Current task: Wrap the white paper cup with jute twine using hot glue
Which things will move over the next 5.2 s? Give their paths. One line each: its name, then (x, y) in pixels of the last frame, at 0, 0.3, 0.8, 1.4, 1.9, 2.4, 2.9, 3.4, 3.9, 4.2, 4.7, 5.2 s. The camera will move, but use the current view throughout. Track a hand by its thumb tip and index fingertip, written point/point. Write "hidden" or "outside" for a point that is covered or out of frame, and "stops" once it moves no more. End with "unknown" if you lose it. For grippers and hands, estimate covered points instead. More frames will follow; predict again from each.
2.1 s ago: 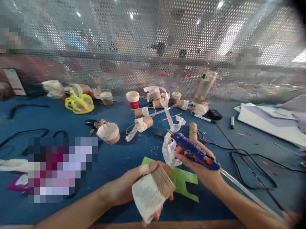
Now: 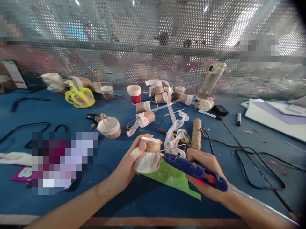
left hand: (146, 142)/(152, 137) (144, 141)/(151, 135) (145, 142)/(150, 134) (147, 144)/(149, 134) (143, 140)/(150, 133) (141, 137)/(151, 134) (145, 141)/(150, 136) (143, 139)/(148, 134) (147, 140)/(154, 138) (141, 137)/(152, 138) (141, 135)/(153, 138) (145, 138)/(153, 138)

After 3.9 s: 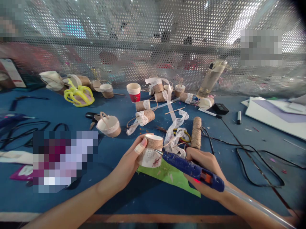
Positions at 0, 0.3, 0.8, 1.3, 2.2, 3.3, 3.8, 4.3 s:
left hand: (146, 139)/(153, 137) (141, 136)/(152, 137) (141, 134)/(153, 137) (144, 136)/(153, 136) (142, 135)/(153, 136) (150, 141)/(149, 134) (148, 140)/(149, 134) (142, 135)/(151, 135)

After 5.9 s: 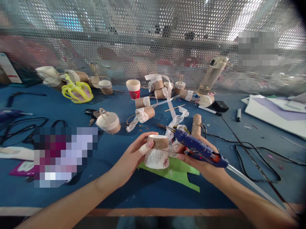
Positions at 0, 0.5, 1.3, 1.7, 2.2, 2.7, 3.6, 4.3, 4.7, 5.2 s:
white paper cup wrapped with jute twine: (158, 152) (159, 153) (162, 154) (163, 156) (164, 158) (160, 157) (161, 157) (157, 157) (145, 156) (114, 198)
blue hot glue gun: (199, 148) (201, 143) (196, 141) (196, 142) (195, 142) (191, 150) (190, 148) (191, 153) (195, 142) (198, 134)
left hand: (153, 140)/(157, 136) (153, 142)/(159, 137) (155, 143)/(160, 137) (155, 144)/(161, 138) (155, 148)/(162, 139) (158, 149)/(165, 140) (156, 147)/(164, 140) (156, 146)/(165, 144) (140, 135)/(160, 138) (109, 158)/(148, 185)
right hand: (178, 157)/(183, 151) (179, 149)/(184, 149) (177, 148)/(181, 149) (177, 151)/(181, 150) (176, 152)/(181, 150) (174, 155)/(180, 154) (174, 155)/(180, 153) (173, 159)/(179, 155) (181, 144)/(186, 144) (186, 137)/(191, 135)

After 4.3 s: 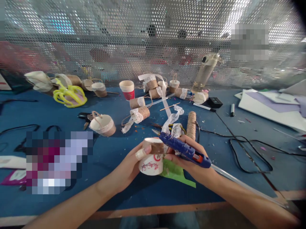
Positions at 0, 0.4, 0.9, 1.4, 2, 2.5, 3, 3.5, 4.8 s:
white paper cup wrapped with jute twine: (152, 156) (139, 157) (103, 201) (146, 203) (151, 178) (138, 207) (137, 161) (143, 154) (144, 150)
blue hot glue gun: (185, 150) (189, 139) (192, 131) (204, 120) (208, 123) (181, 135) (201, 131) (191, 159) (188, 158)
left hand: (150, 146)/(159, 144) (132, 136)/(153, 138) (99, 162)/(138, 185) (159, 179)/(174, 186) (157, 156)/(161, 164) (146, 178)/(169, 173) (133, 140)/(142, 120) (138, 137)/(135, 120) (137, 138)/(130, 118)
right hand: (168, 158)/(174, 154) (175, 143)/(180, 142) (180, 135)/(185, 132) (187, 125)/(191, 129) (191, 125)/(189, 125) (169, 142)/(169, 139) (185, 134)/(188, 142) (180, 161)/(190, 162) (182, 159)/(192, 160)

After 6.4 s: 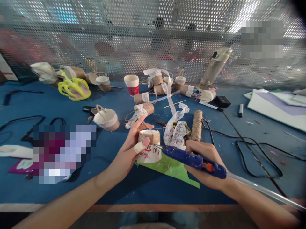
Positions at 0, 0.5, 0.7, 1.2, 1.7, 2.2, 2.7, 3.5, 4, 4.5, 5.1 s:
white paper cup wrapped with jute twine: (149, 147) (147, 146) (145, 146) (145, 147) (145, 148) (145, 149) (144, 148) (144, 148) (144, 147) (154, 166) (156, 161)
blue hot glue gun: (193, 161) (193, 159) (193, 157) (194, 158) (194, 158) (194, 158) (193, 157) (192, 157) (191, 156) (202, 142) (201, 149)
left hand: (147, 136)/(145, 118) (145, 135)/(146, 119) (142, 133)/(144, 119) (140, 133)/(145, 119) (139, 133)/(145, 120) (140, 133)/(146, 122) (138, 131)/(145, 120) (138, 131)/(144, 119) (137, 131)/(143, 119) (156, 146)/(161, 137) (160, 146)/(163, 145)
right hand: (186, 161)/(197, 162) (187, 160)/(199, 161) (187, 159)/(198, 160) (186, 159)/(198, 160) (188, 159)/(200, 162) (187, 159)/(199, 162) (187, 160)/(198, 162) (187, 160)/(199, 162) (186, 160)/(197, 161) (182, 150)/(182, 141) (177, 158)/(183, 153)

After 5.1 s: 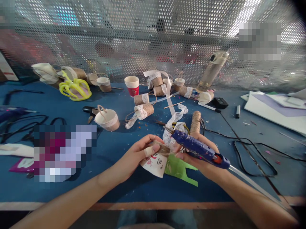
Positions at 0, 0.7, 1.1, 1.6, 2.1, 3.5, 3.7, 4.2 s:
white paper cup wrapped with jute twine: (156, 160) (157, 153) (159, 153) (160, 155) (161, 156) (161, 157) (161, 158) (162, 155)
blue hot glue gun: (199, 148) (195, 141) (192, 140) (192, 140) (192, 141) (189, 138) (190, 140) (192, 140)
left hand: (159, 145)/(162, 144) (154, 142)/(154, 143) (154, 143)/(154, 143) (153, 146)/(154, 145) (154, 149)/(155, 146) (150, 147)/(152, 145) (152, 149)/(153, 147) (152, 142)/(154, 143)
right hand: (176, 157)/(182, 152) (175, 148)/(180, 149) (174, 147)/(178, 149) (174, 148)/(179, 148) (174, 149)/(178, 149) (172, 150)/(176, 150) (173, 151)/(176, 150) (173, 148)/(177, 141)

